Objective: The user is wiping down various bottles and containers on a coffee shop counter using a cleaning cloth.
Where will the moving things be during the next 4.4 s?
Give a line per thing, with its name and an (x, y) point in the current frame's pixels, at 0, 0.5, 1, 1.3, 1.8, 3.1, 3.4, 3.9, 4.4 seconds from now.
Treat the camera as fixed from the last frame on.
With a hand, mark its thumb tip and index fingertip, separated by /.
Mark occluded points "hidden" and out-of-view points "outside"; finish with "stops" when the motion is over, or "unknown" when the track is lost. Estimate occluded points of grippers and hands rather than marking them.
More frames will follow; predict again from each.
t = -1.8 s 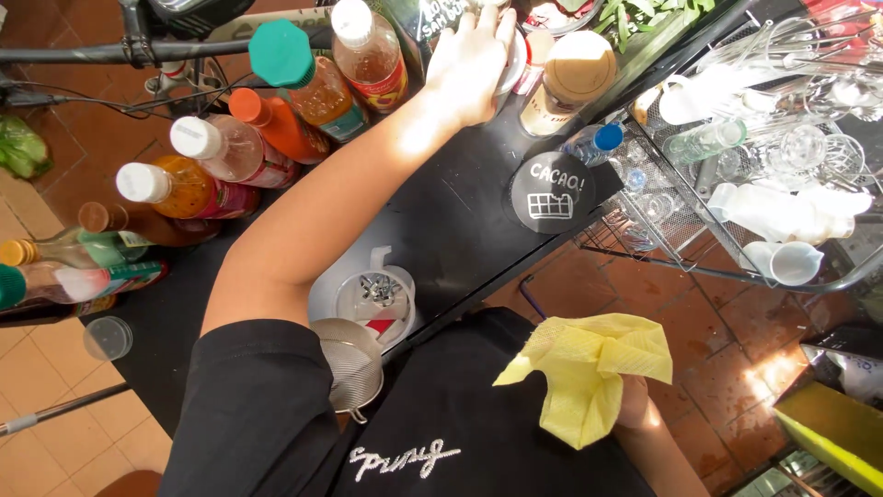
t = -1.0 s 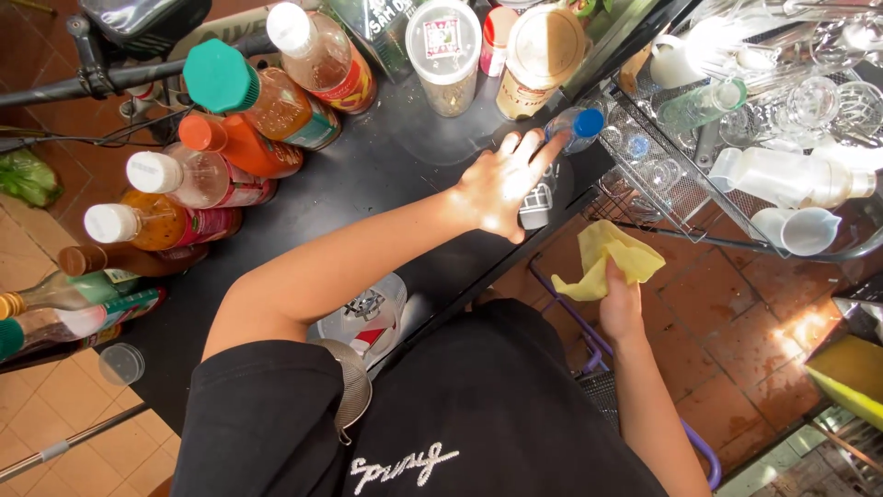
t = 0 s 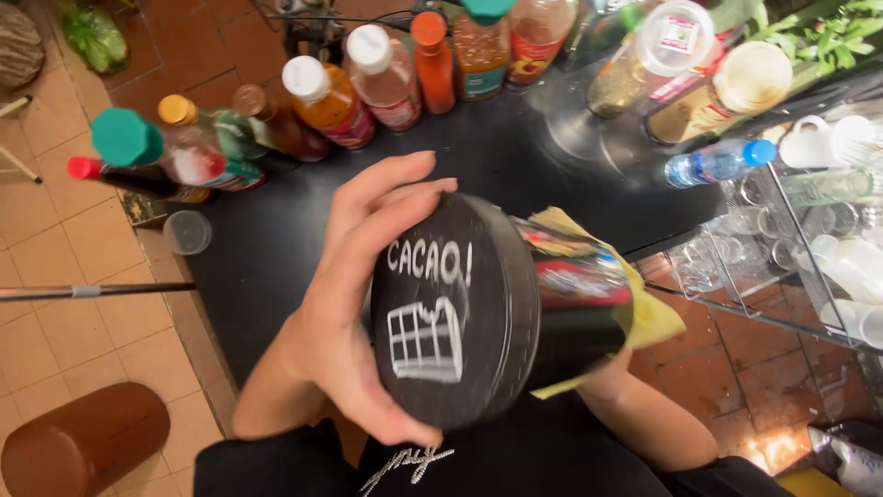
black CACAO jar: (497, 306) (239, 441) (123, 432) (190, 416) (202, 366) (197, 413) (407, 215) (608, 186) (613, 176)
yellow cleaning cloth: (637, 312) (352, 442) (252, 391) (167, 407) (236, 417) (421, 453) (627, 438) (701, 400) (709, 351)
left hand: (440, 432)/(417, 196) outside/(137, 323) (160, 459)/(42, 420) (215, 423)/(113, 400) (193, 412)/(149, 371) (123, 409)/(103, 356) (393, 296)/(353, 171) (589, 227)/(632, 144) (559, 196)/(579, 138)
right hand: (554, 289)/(536, 228) (291, 349)/(291, 284) (232, 389)/(241, 342) (176, 420)/(130, 384) (246, 450)/(194, 435) (432, 383)/(407, 351) (614, 371)/(579, 334) (756, 401)/(734, 362) (738, 338)/(707, 305)

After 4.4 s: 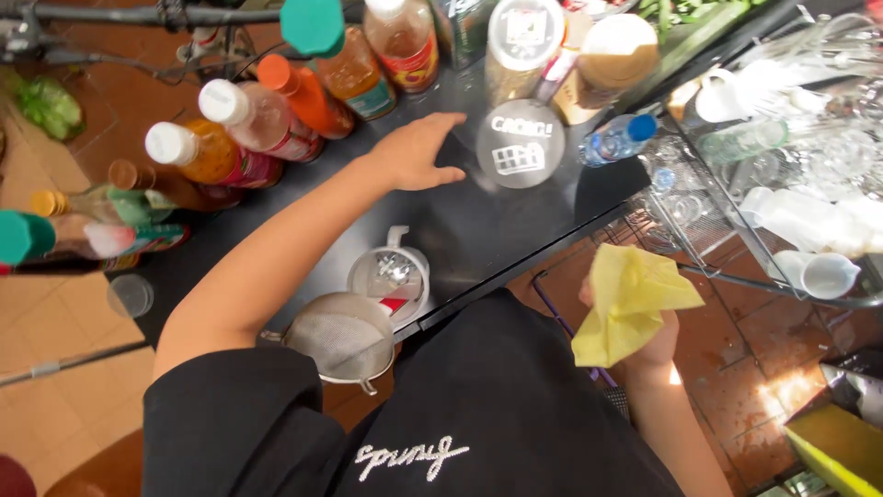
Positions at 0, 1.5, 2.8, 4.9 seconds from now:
yellow cleaning cloth: (631, 301) (632, 234) (656, 465) hidden
clear plastic measuring jug: (388, 282) (607, 185) (666, 218) (666, 218)
metal mesh strainer: (339, 335) (600, 191) (582, 300) (582, 300)
black rubber bar mat: hidden hidden (673, 417) (661, 473)
left hand: (457, 179)/(460, 116) (577, 236)/(565, 191) (660, 393)/(670, 388) (461, 350)/(472, 338)
right hand: (655, 283)/(622, 255) (630, 231)/(630, 212) (675, 445)/(672, 455) unknown

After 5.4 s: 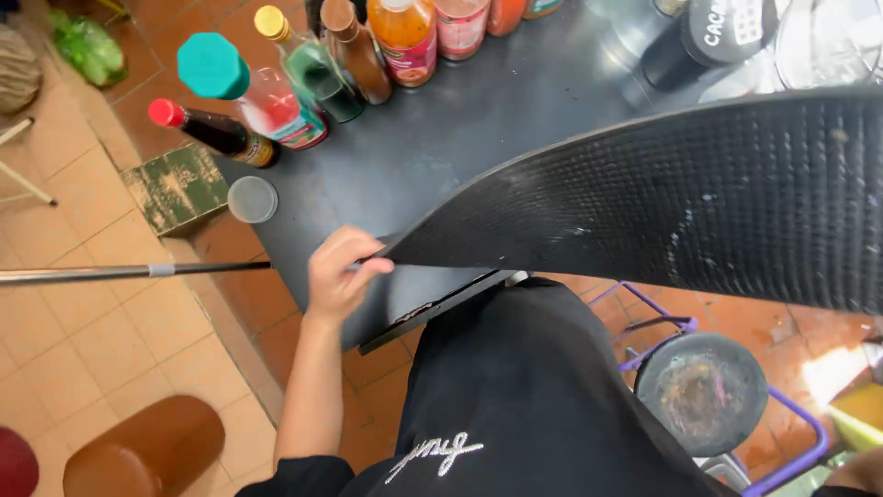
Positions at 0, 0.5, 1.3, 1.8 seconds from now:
yellow cleaning cloth: hidden (834, 192) (643, 150) (667, 167)
black rubber bar mat: (648, 207) (574, 191) (471, 165) (497, 163)
left hand: (396, 265)/(380, 252) (306, 265)/(292, 256) (326, 222)/(323, 235) (344, 215)/(343, 229)

